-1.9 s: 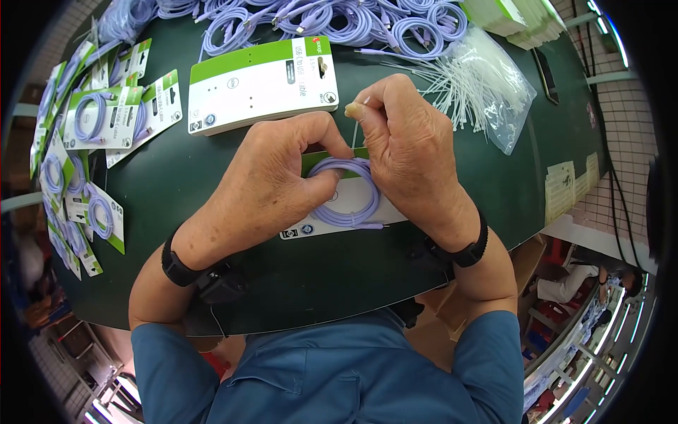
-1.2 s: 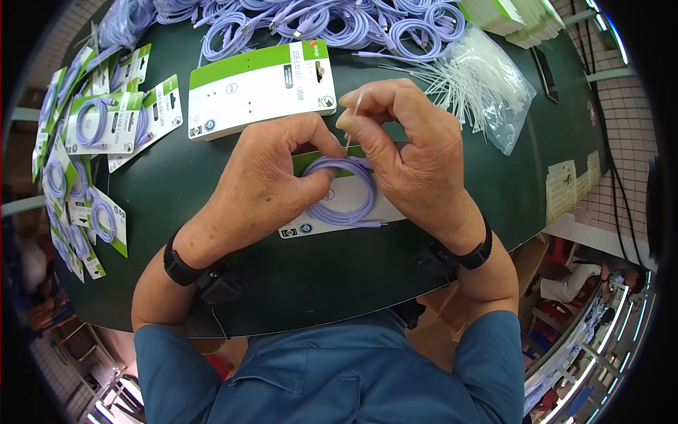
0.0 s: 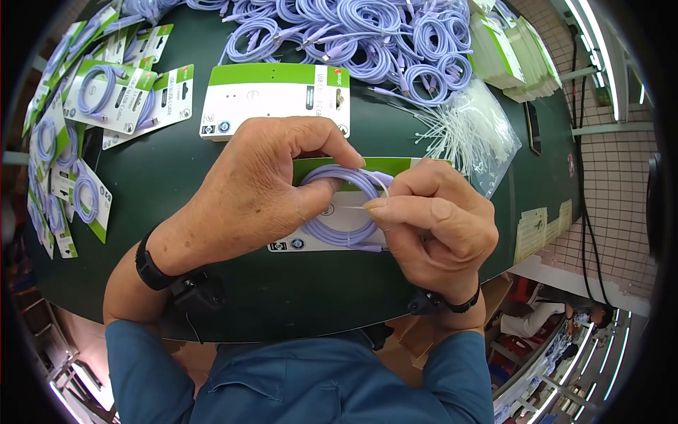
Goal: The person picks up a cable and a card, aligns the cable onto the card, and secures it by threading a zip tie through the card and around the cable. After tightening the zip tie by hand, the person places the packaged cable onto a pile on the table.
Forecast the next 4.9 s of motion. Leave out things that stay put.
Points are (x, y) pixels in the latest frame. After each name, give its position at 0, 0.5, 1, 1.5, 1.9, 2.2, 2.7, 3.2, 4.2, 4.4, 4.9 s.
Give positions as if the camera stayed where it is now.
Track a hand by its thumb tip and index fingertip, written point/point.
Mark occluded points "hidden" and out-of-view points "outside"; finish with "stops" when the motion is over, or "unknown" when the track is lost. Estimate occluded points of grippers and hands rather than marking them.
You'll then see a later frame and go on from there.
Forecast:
green and white packaging card: (353, 205) (351, 203) (350, 208) (348, 212) (346, 211) (360, 207) (371, 218) (369, 226) (373, 233) (372, 230) (371, 237)
coiled purple USB cable: (342, 206) (338, 204) (338, 207) (337, 211) (338, 210) (337, 208) (341, 219) (341, 224) (353, 236) (353, 234) (357, 245)
white zip tie: (379, 197) (374, 198) (372, 191) (361, 187) (343, 190) (342, 187) (343, 193) (348, 201) (364, 193) (367, 196) (344, 197)
right hand: (377, 210)/(373, 206) (372, 225)/(384, 226) (370, 216)/(384, 218) (366, 211)/(366, 216) (362, 226)/(350, 216) (479, 160)/(488, 159) (352, 217)/(343, 176) (354, 208)/(358, 183) (385, 174)/(386, 175) (392, 177)/(394, 176) (361, 187)/(362, 189)

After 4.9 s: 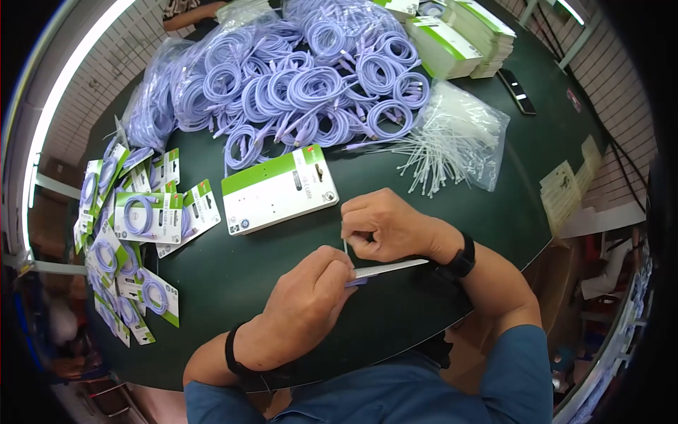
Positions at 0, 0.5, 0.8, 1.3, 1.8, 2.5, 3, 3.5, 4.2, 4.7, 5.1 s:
green and white packaging card: (366, 272) (346, 214) (318, 185) (328, 202) (327, 207) (340, 196) (335, 207) (347, 206) (346, 230) (346, 226) (345, 224)
coiled purple USB cable: (356, 282) (330, 237) (312, 211) (326, 219) (327, 230) (341, 218) (332, 222) (354, 221) (356, 244) (352, 236) (351, 234)
left hand: (351, 290)/(346, 281) (321, 246)/(309, 227) (294, 209)/(281, 178) (303, 208)/(296, 183) (331, 218)/(326, 197) (328, 208)/(321, 192) (316, 202)/(318, 188) (335, 263)/(355, 241) (333, 287)/(342, 279) (340, 276)/(345, 268) (349, 273)/(352, 267)
right hand: (357, 235)/(357, 236) (366, 180)/(355, 171) (352, 200)/(335, 182) (339, 217)/(330, 200) (340, 220)/(327, 195) (352, 199)/(339, 185) (345, 208)/(335, 194) (362, 194)/(343, 188) (356, 211)/(334, 210) (349, 204)/(332, 207) (347, 204)/(334, 208)

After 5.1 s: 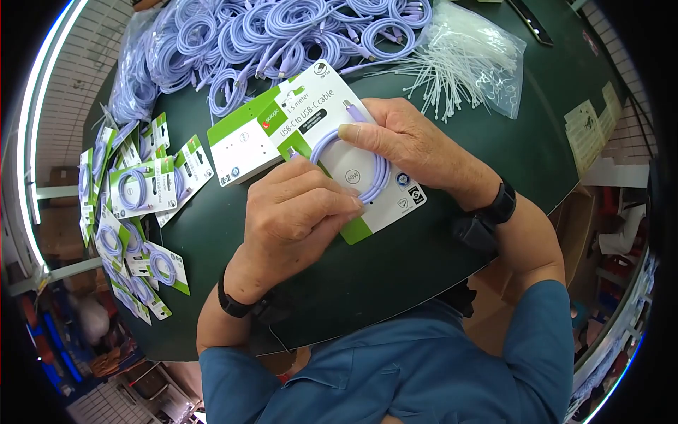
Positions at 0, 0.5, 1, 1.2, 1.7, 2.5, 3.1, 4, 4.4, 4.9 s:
green and white packaging card: (342, 155) (340, 143) (337, 140) (344, 135) (358, 95) (286, 165) (312, 162) (304, 152) (305, 153) (326, 166)
coiled purple USB cable: (351, 166) (347, 159) (349, 162) (348, 160) (356, 123) (294, 180) (318, 164) (317, 164) (318, 166) (344, 185)
left hand: (354, 215)/(355, 208) (362, 200)/(364, 200) (369, 205)/(362, 187) (365, 202)/(360, 186) (326, 172)/(279, 136) (289, 185)/(240, 90) (297, 156)/(265, 108) (298, 170)/(281, 142) (305, 174)/(295, 145) (307, 185)/(324, 164)
right hand: (340, 130)/(328, 138) (344, 123)/(330, 129) (349, 121)/(329, 123) (355, 115)/(333, 116) (382, 83)/(357, 85) (334, 180)/(322, 93) (338, 158)/(338, 137) (425, 81)/(426, 74) (420, 82)/(423, 77) (414, 56)/(420, 54)

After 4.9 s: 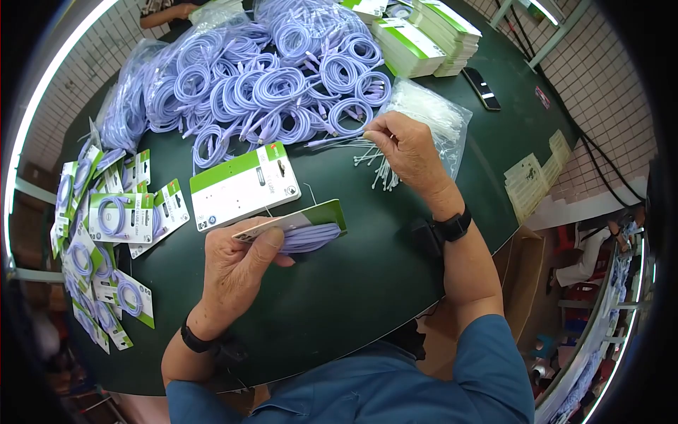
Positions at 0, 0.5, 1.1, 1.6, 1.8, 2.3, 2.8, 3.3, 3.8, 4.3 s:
green and white packaging card: (295, 223) (262, 229) (264, 184) (253, 181) (255, 180) (256, 180) (256, 183) (257, 182) (262, 194) (262, 197)
white zip tie: (376, 152) (391, 146) (352, 201) (340, 149) (333, 151) (335, 155) (333, 159) (336, 158) (330, 230) (326, 230)
left hand: (281, 235)/(292, 221) (241, 253)/(241, 220) (266, 213)/(265, 187) (263, 212)/(261, 187) (266, 212)/(267, 189) (265, 214)/(271, 189) (261, 214)/(272, 190) (260, 213)/(269, 191) (267, 221)/(263, 218) (269, 222)/(264, 220)
right hand: (369, 136)/(374, 134) (393, 106)/(393, 110) (339, 158)/(334, 161) (332, 173)/(324, 168) (334, 173)/(327, 166) (336, 170)/(335, 169) (333, 169)/(335, 171) (341, 160)/(342, 158) (311, 231)/(314, 222) (307, 232)/(307, 222)

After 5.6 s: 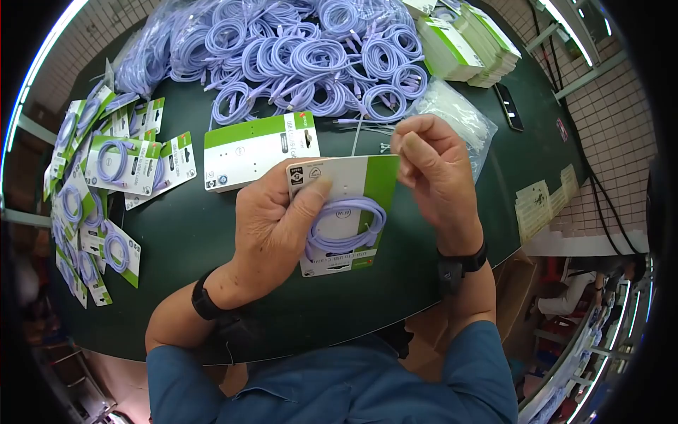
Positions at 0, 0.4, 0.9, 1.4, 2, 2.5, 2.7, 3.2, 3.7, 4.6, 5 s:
green and white packaging card: (341, 215) (325, 209) (321, 205) (318, 181) (309, 176) (315, 184) (320, 189) (327, 196) stops
coiled purple USB cable: (345, 225) (327, 206) (324, 203) (324, 182) (318, 178) (322, 182) (325, 188) (330, 197) (332, 203) stops
white zip tie: (355, 143) (327, 138) (333, 184) (328, 192) (319, 205) (324, 212) (331, 216) (346, 195) (352, 161) (342, 191) (342, 191)
left hand: (327, 183)/(339, 174) (303, 158)/(320, 157) (320, 180)/(323, 162) (307, 167)/(307, 140) (298, 162)/(299, 130) (305, 170)/(306, 143) (310, 173)/(311, 148) (319, 182)/(320, 161) (327, 187)/(325, 168) stops
right hand: (391, 159)/(395, 158) (349, 202)/(330, 194) (341, 193)/(329, 187) (331, 221)/(340, 223) (320, 244)/(330, 246) (326, 235)/(332, 234) (331, 214)/(328, 208) (335, 208)/(351, 197) (349, 177)/(345, 168) (352, 197)/(350, 198) (348, 194)/(348, 192)

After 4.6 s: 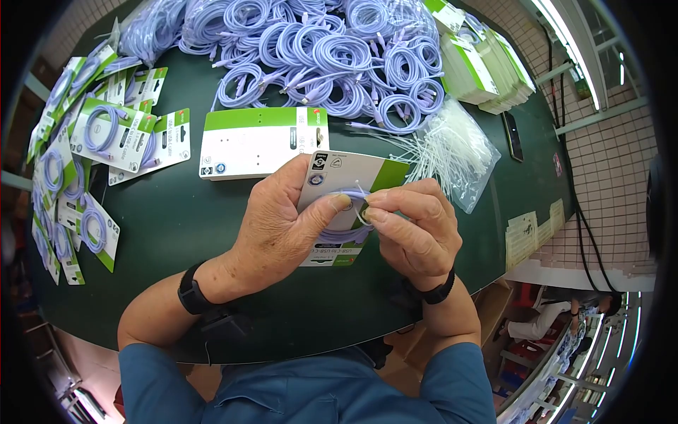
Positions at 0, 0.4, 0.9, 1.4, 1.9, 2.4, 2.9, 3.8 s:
green and white packaging card: (346, 210) (346, 209) (345, 209) (342, 212) (341, 215) (353, 241) (349, 237) (339, 211)
coiled purple USB cable: (343, 216) (343, 215) (342, 215) (351, 221) (349, 228) (360, 252) (355, 247) (341, 208)
left hand: (343, 197)/(345, 173) (344, 198)/(343, 175) (345, 198)/(341, 173) (352, 205)/(343, 177) (357, 214)/(348, 175) (372, 247)/(370, 213) (368, 238)/(361, 203) (344, 172)/(324, 144)
right hand: (367, 210)/(372, 214) (365, 207)/(371, 208) (362, 202)/(369, 202) (380, 198)/(377, 199) (439, 170)/(444, 164) (384, 205)/(390, 204) (384, 169)/(391, 176) (374, 177)/(358, 168)

